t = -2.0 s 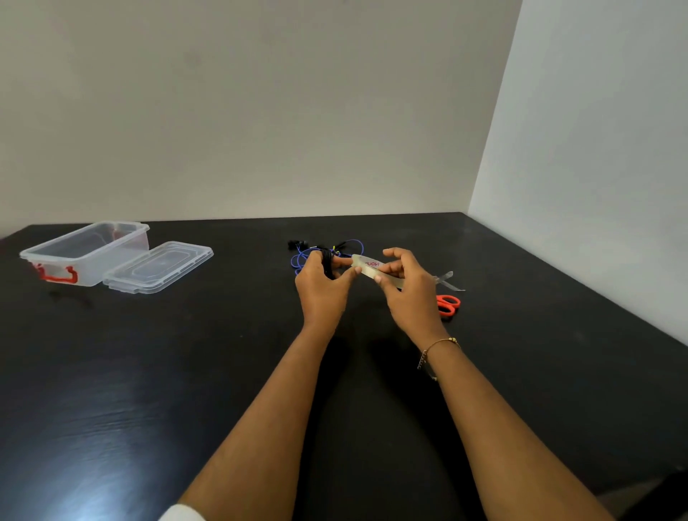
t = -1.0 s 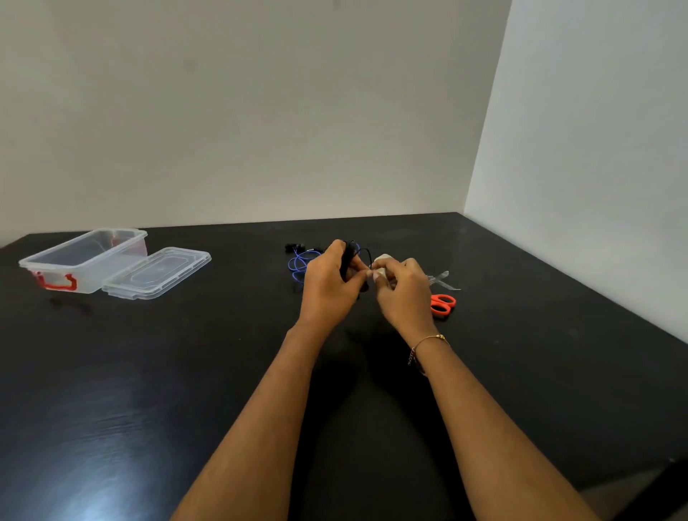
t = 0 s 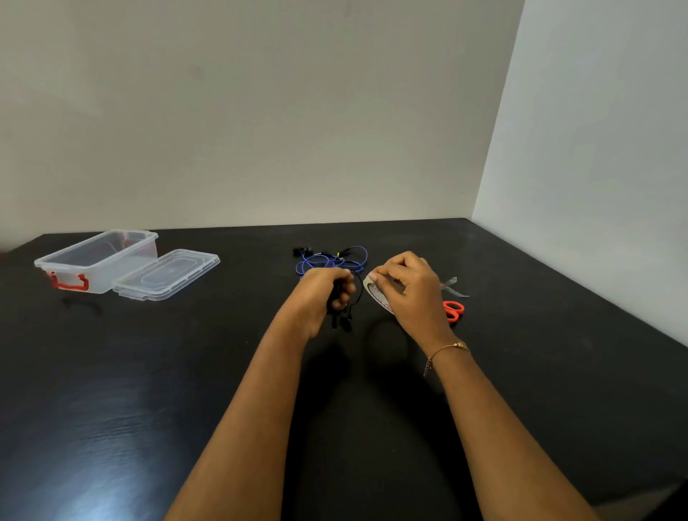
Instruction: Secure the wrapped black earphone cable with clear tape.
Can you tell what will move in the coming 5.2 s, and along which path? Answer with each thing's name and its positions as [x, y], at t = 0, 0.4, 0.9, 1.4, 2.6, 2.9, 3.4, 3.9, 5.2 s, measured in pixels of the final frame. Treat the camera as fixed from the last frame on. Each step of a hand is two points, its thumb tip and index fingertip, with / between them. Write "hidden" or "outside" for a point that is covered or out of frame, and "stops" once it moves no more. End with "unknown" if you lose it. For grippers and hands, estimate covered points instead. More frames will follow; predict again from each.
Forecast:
black earphone cable: [340, 295] [345, 263] [346, 258] [346, 256] [332, 234] [330, 224] [334, 231] [340, 226] [318, 229]
roll of clear tape: [381, 293] [385, 299] [388, 302] [386, 302] [369, 316] [347, 314] [338, 316] [344, 313] [334, 309]
red-handled scissors: [449, 310] [449, 310] [449, 310] [449, 310] [449, 310] [449, 310] [449, 310] [423, 300] [380, 291]
left hand: [347, 272]/[356, 282] [366, 282]/[361, 258] [379, 265]/[364, 259] [365, 254]/[359, 254] [355, 232]/[347, 229] [351, 218]/[340, 215] [347, 225]/[339, 225] [353, 232]/[346, 229] [336, 224]/[323, 225]
right hand: [373, 273]/[374, 270] [372, 266]/[374, 262] [375, 265]/[378, 263] [370, 269]/[374, 259] [353, 264]/[369, 272] [350, 261]/[348, 278] [348, 266]/[356, 293] [430, 302]/[434, 295] [378, 307]/[368, 294]

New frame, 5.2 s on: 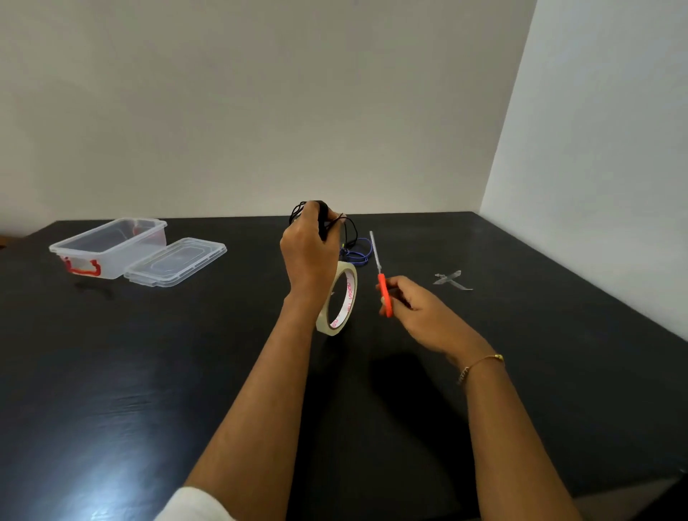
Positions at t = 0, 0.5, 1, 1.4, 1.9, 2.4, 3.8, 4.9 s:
black earphone cable: [323, 219] [327, 219] [345, 222] [347, 223] [337, 223] [342, 227] [340, 259] [318, 302]
roll of clear tape: [338, 299] [339, 298] [347, 299] [347, 300] [346, 299] [350, 299] [469, 299] [469, 299]
red-handled scissors: [383, 281] [379, 298] [386, 292] [386, 292] [404, 288] [424, 308] [433, 314] [433, 314]
left hand: [340, 215]/[328, 216] [345, 216]/[335, 215] [358, 223]/[351, 218] [362, 223]/[355, 220] [351, 222]/[342, 221] [355, 225]/[348, 224] [347, 251]/[341, 250] [346, 284]/[328, 295]
right hand: [381, 297]/[371, 284] [369, 313]/[373, 290] [376, 301]/[381, 279] [383, 299]/[381, 275] [402, 304]/[399, 279] [431, 306]/[423, 303] [366, 252]/[366, 264] [360, 259]/[354, 262]

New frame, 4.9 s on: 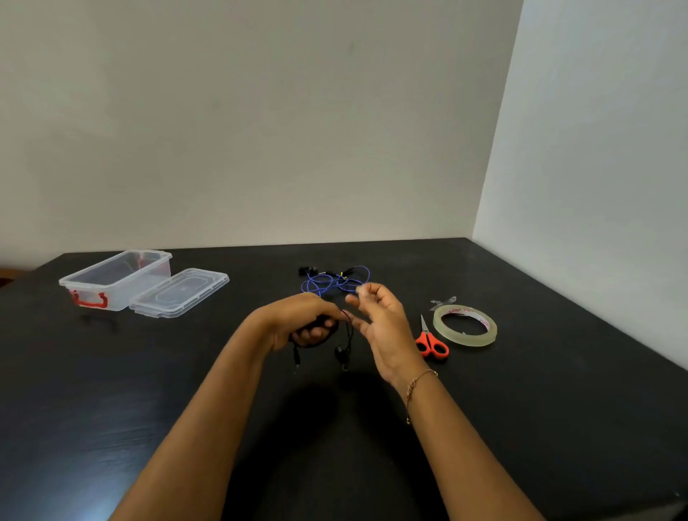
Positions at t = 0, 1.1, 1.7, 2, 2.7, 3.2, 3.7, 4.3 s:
black earphone cable: [317, 331] [305, 340] [319, 326] [317, 325] [308, 324] [313, 329] [309, 328] [314, 328]
left hand: [344, 313]/[327, 324] [326, 323]/[309, 328] [327, 295]/[326, 312] [319, 286]/[318, 310] [304, 284]/[303, 308] [315, 288]/[310, 316] [307, 288]/[303, 315] [314, 288]/[308, 314]
right hand: [357, 288]/[351, 292] [339, 288]/[330, 292] [340, 284]/[330, 289] [341, 280]/[331, 286] [314, 309]/[318, 304] [318, 308]/[320, 310] [313, 311]/[314, 308] [317, 305]/[318, 306]

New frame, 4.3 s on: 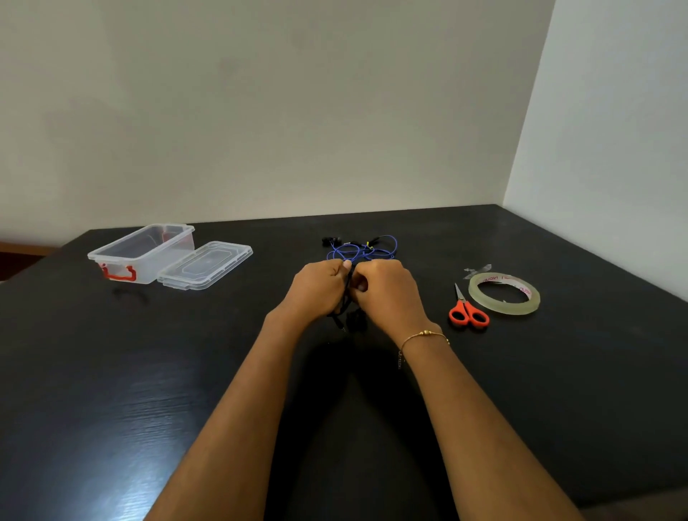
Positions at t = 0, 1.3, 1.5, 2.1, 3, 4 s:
black earphone cable: [348, 298] [345, 298] [349, 297] [350, 298] [340, 292] [348, 283]
left hand: [346, 256]/[341, 283] [344, 257]/[337, 287] [349, 258]/[343, 286] [352, 272]/[342, 297] [344, 267]/[326, 284] [350, 253]/[342, 284]
right hand: [351, 274]/[351, 275] [352, 283]/[347, 283] [352, 280]/[353, 282] [364, 285]/[371, 265] [356, 270]/[347, 273] [348, 266]/[363, 262]

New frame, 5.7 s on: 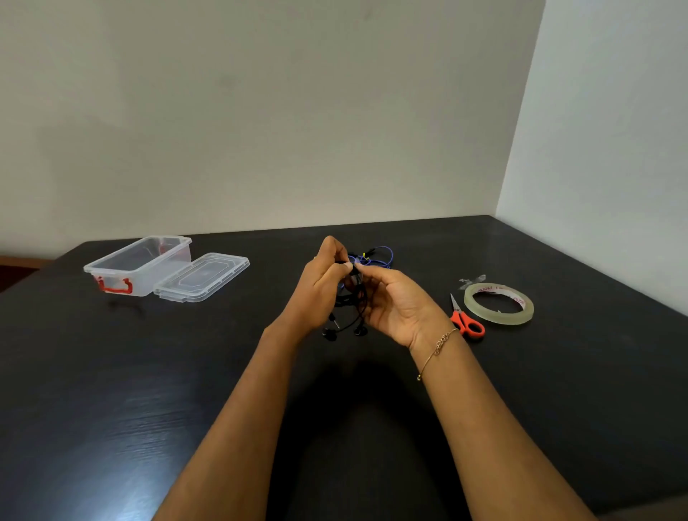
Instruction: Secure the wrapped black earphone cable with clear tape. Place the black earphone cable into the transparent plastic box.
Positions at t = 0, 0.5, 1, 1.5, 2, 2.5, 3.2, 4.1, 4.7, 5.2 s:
black earphone cable: [350, 292] [356, 295] [356, 296] [349, 301] [343, 290] [346, 284] [343, 280] [316, 281] [187, 290] [180, 266]
left hand: [348, 263]/[348, 266] [355, 264]/[355, 269] [353, 261]/[354, 269] [355, 268]/[355, 274] [342, 257]/[343, 263] [343, 254]/[345, 261] [332, 249]/[337, 256] [285, 261]/[291, 263] [153, 285]/[139, 258] [131, 294]/[133, 288]
right hand: [350, 268]/[342, 269] [353, 272]/[347, 281] [350, 278]/[344, 282] [351, 257]/[341, 282] [349, 266]/[341, 272] [354, 262]/[350, 265] [346, 258]/[335, 265] [322, 286]/[315, 284] [191, 296]/[182, 295] [186, 261]/[188, 257]

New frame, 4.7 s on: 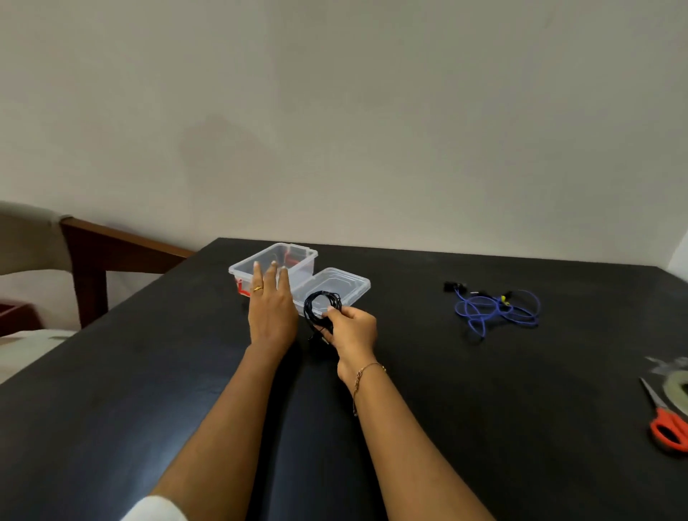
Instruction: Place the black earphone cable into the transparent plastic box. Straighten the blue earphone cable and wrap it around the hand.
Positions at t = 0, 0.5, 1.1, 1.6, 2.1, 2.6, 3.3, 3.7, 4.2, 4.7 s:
black earphone cable: [321, 308] [317, 282] [260, 278] [266, 301] [272, 324] [262, 325] stops
transparent plastic box with red latches: [275, 269] [272, 284] [281, 316] [275, 316] stops
transparent plastic lid: [334, 290] [339, 300] [360, 304] stops
blue earphone cable: [492, 307] [492, 307] [492, 307] [492, 307] [492, 307] [492, 307] [459, 317] [464, 324] [457, 305] [432, 296]
left hand: [287, 296]/[278, 267] [269, 302]/[269, 295] [235, 277]/[241, 277] [230, 289]/[230, 282] [236, 294]/[238, 294] [377, 322]/[378, 316] [456, 338]/[437, 296] [461, 316]/[479, 317] [448, 304]/[472, 302] [418, 295]/[433, 283]
right hand: [324, 315]/[317, 314] [324, 279]/[325, 274] [269, 271]/[269, 268] [270, 294]/[270, 291] [259, 307]/[270, 305] [407, 288]/[402, 298] [490, 316]/[471, 307] [529, 302]/[525, 289] [510, 302]/[517, 269] [470, 338]/[469, 323]

